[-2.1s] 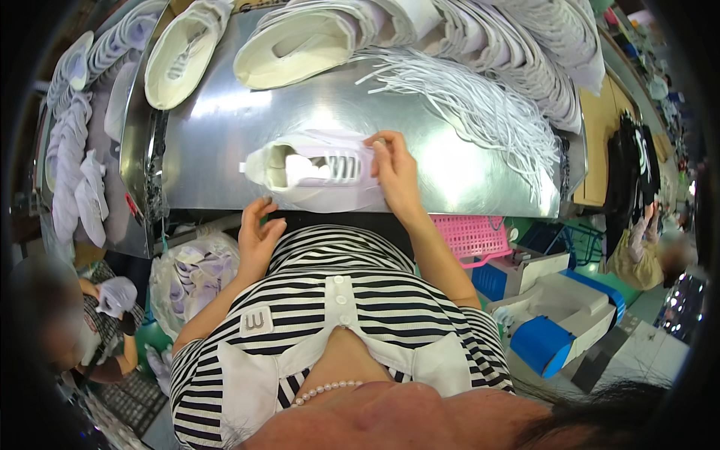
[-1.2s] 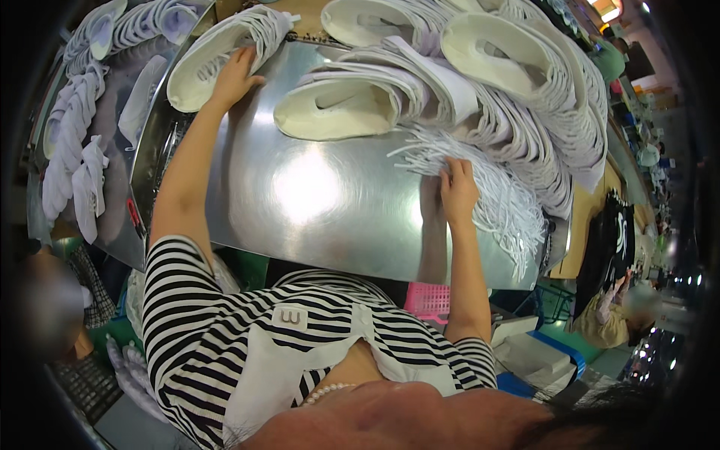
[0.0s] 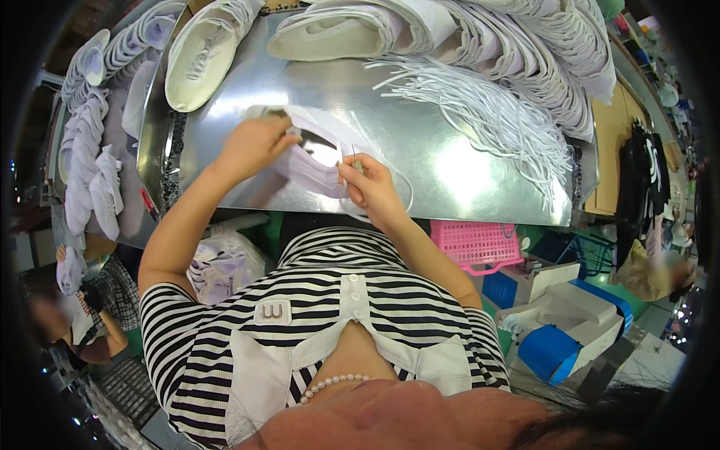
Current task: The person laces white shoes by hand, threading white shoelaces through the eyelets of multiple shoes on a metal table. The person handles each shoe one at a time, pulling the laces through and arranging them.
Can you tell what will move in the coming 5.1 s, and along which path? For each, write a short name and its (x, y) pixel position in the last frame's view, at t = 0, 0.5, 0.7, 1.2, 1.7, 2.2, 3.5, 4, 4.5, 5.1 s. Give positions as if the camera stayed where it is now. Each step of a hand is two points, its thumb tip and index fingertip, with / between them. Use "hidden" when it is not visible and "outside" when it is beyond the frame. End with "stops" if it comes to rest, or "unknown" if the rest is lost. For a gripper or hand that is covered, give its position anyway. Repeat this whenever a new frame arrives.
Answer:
white shoe upper: (309, 148) (325, 136) (326, 134) (325, 141) (325, 144) (322, 155) (324, 111) (319, 82) (342, 139) (340, 136)
white shoelace: (388, 180) (357, 185) (355, 186) (360, 189) (355, 190) (351, 192) (362, 140) (357, 131) (393, 167) (383, 120)
small metal lacing hook: (357, 161) (365, 155) (368, 152) (376, 146) hidden hidden hidden hidden hidden (402, 108)
left hand: (293, 143)/(283, 135) (336, 136)/(360, 133) (345, 129)/(359, 128) (347, 140)/(354, 137) (350, 152)/(352, 143) (347, 163)/(347, 150) (330, 152)/(335, 137) (318, 122)/(320, 102) (339, 154)/(343, 139) (368, 145)/(356, 139)
right hand: (342, 169)/(341, 169) (359, 139)/(359, 143) (358, 137)/(358, 139) (359, 150)/(363, 152) (372, 155)/(371, 149) (369, 158)/(372, 151) (360, 146)/(360, 145) (351, 151)/(354, 150) (407, 197)/(405, 193) (384, 103)/(385, 104)

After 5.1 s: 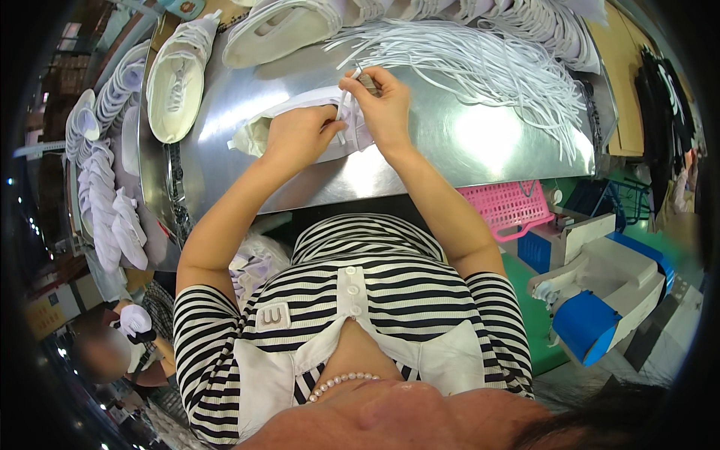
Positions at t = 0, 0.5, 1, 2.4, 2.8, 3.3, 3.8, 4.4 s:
white shoe upper: (311, 126) (312, 127) (313, 123) (308, 113) (311, 134) (313, 143) (323, 130) (301, 130)
white shoelace: (347, 99) (342, 96) (339, 98) (344, 157) (342, 169) (348, 172) (252, 161) (320, 115)
small metal lacing hook: (366, 81) (362, 136) hidden (398, 95) (398, 119) (399, 129) (420, 115) (356, 114)
left hand: (344, 128)/(332, 124) (336, 113)/(327, 116) (333, 128)/(328, 121) (321, 147)/(330, 104) (331, 139)/(335, 141) (328, 140)/(329, 136) (146, 204)/(148, 204) (310, 125)/(304, 113)
right hand: (343, 81)/(347, 81) (356, 139)/(362, 133) (353, 136)/(359, 131) (370, 115)/(391, 99) (360, 135)/(390, 121) (367, 144)/(393, 134) (389, 114)/(413, 118) (341, 122)/(340, 121)

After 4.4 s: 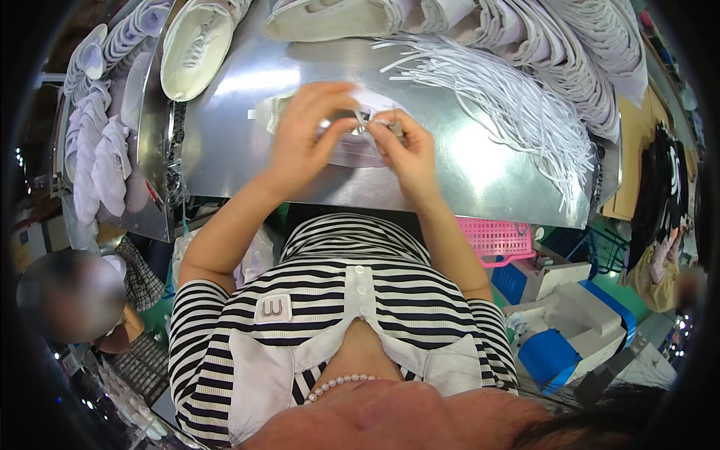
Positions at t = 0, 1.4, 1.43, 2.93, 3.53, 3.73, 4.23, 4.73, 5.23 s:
white shoe upper: (332, 129) (342, 126) (342, 125) (351, 135) (346, 138) (346, 137) (329, 145) (318, 160) (313, 166)
white shoelace: (360, 121) (377, 122) (377, 122) (373, 133) (380, 136) (377, 137) (357, 148) (273, 155) (336, 168)
small metal lacing hook: (393, 127) (380, 145) (382, 145) hidden hidden hidden hidden hidden hidden
left hand: (347, 129)/(344, 115) (345, 133)/(347, 140) (347, 133)/(348, 139) (355, 143)/(358, 142) (367, 141)/(364, 129) (355, 151)/(356, 137) (311, 149)/(317, 162) (199, 184)/(197, 175) (327, 189)/(320, 180)
right hand: (376, 132)/(375, 130) (359, 143)/(358, 149) (359, 143)/(358, 150) (375, 147)/(380, 144) (394, 114)/(389, 104) (392, 112)/(388, 105) (382, 117)/(379, 111) (375, 116)/(377, 109) (343, 152)/(347, 135)

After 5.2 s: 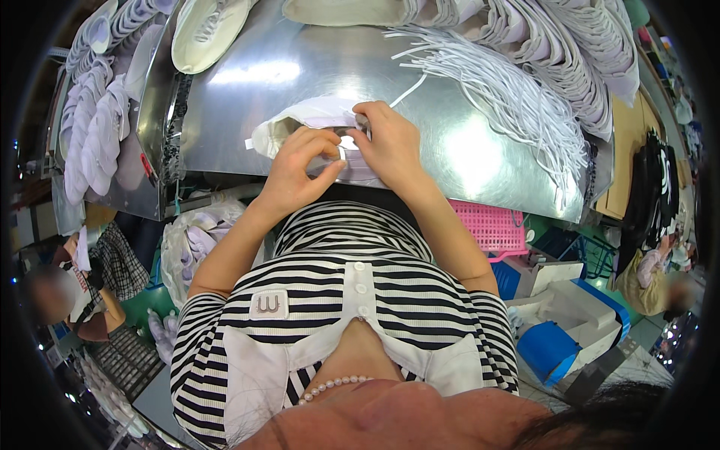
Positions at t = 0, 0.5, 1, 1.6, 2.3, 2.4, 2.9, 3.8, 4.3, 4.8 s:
white shoe upper: (324, 137) (336, 137) (348, 134) (346, 132) (361, 113) (361, 113) (361, 114) (373, 100) (371, 110) (371, 119)
white shoelace: (347, 142) (364, 140) (374, 132) (367, 126) (388, 105) (394, 134) (393, 121) (400, 106) (401, 117) (410, 109)
small metal lacing hook: hidden (390, 117) (389, 117) (393, 114) (387, 104) (388, 103) (396, 113) (411, 129) (415, 138) (426, 115)
left hand: (337, 160)/(331, 151) (350, 139)/(335, 91) (369, 136)/(356, 86) (351, 130)/(360, 94) (379, 123)/(382, 96) (388, 156)/(403, 123) (371, 117)/(362, 79) (374, 120)/(372, 102) (383, 140)/(384, 123) (377, 138)/(380, 123)
right hand: (354, 127)/(360, 111) (373, 125)/(369, 117) (378, 121)/(379, 112) (383, 119)/(385, 113) (383, 110)/(386, 96) (384, 110)/(388, 95) (388, 102)/(394, 92) (394, 130)/(395, 130) (395, 138)/(396, 136) (410, 117)/(408, 114)

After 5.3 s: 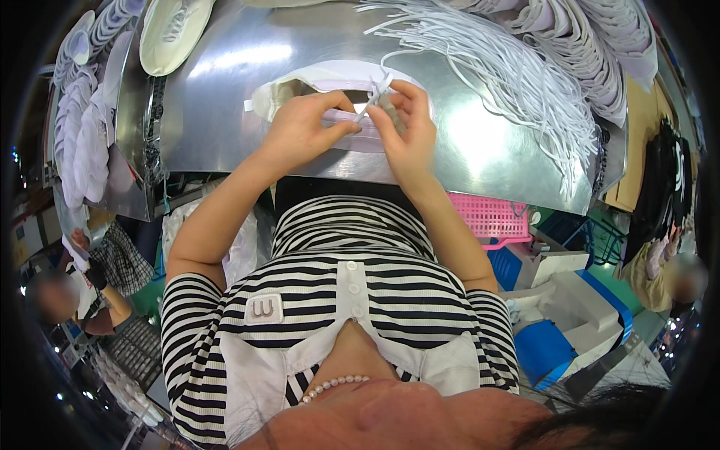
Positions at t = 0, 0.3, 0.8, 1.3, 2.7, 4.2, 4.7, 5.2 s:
white shoe upper: (340, 106) (342, 105) (345, 103) (349, 110) (332, 127) (344, 107) (347, 98) (339, 95)
white shoelace: (374, 97) (378, 102) (382, 100) (385, 122) (368, 137) (370, 106) (370, 125) (351, 118)
small metal lacing hook: (386, 106) (386, 147) hidden hidden hidden hidden hidden hidden
left hand: (356, 128)/(347, 114) (353, 129)/(344, 115) (359, 128)/(349, 118) (353, 146)/(352, 133) (352, 128)/(343, 101) (352, 135)/(345, 92) (364, 118)/(362, 101) (327, 115)/(329, 100)
right hand: (376, 111)/(384, 98) (377, 149)/(384, 143) unknown

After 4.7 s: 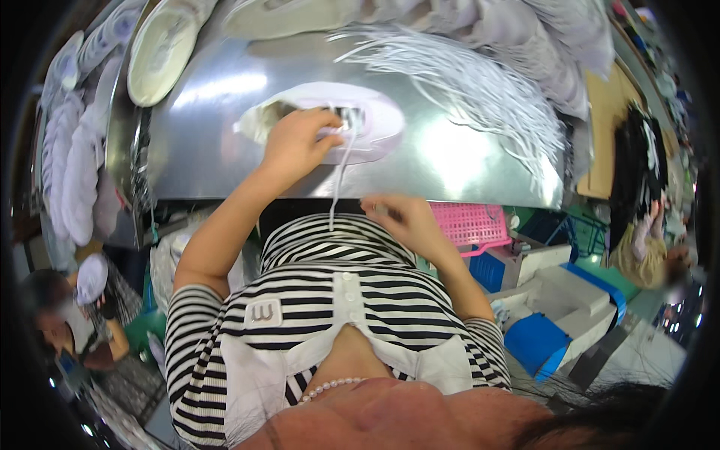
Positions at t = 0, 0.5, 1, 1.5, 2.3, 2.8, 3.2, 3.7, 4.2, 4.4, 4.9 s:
white shoe upper: (324, 123) (316, 121) (321, 117) (316, 121) (323, 120) (318, 122) (315, 136) (326, 137) (310, 144) stops
white shoelace: (345, 146) (328, 141) (356, 110) (350, 114) (350, 123) (341, 149) (333, 152) (350, 146) (330, 151) (343, 144) (336, 143)
small metal lacing hook: hidden hidden (379, 117) (377, 112) (364, 151) (415, 139) (348, 133) (351, 165) (357, 209) (367, 104) hidden
left hand: (340, 140)/(337, 125) (306, 139)/(307, 126) (334, 128)/(334, 118) (341, 138)/(335, 123) (346, 146)/(337, 138) (331, 157)/(329, 151) (331, 161)/(328, 157) (336, 169)/(339, 155) (312, 129)/(301, 106) (315, 123)/(319, 119) (329, 142)/(319, 128)
right hand: (372, 213)/(367, 196) (323, 166)/(326, 173) (360, 123)/(359, 118) (358, 111)/(365, 102) (361, 153)/(368, 152) (392, 154)/(394, 135) (346, 148)/(346, 134) (464, 59)/(467, 45) (342, 206)/(330, 192) (343, 120)/(340, 109) (342, 134)/(344, 119)

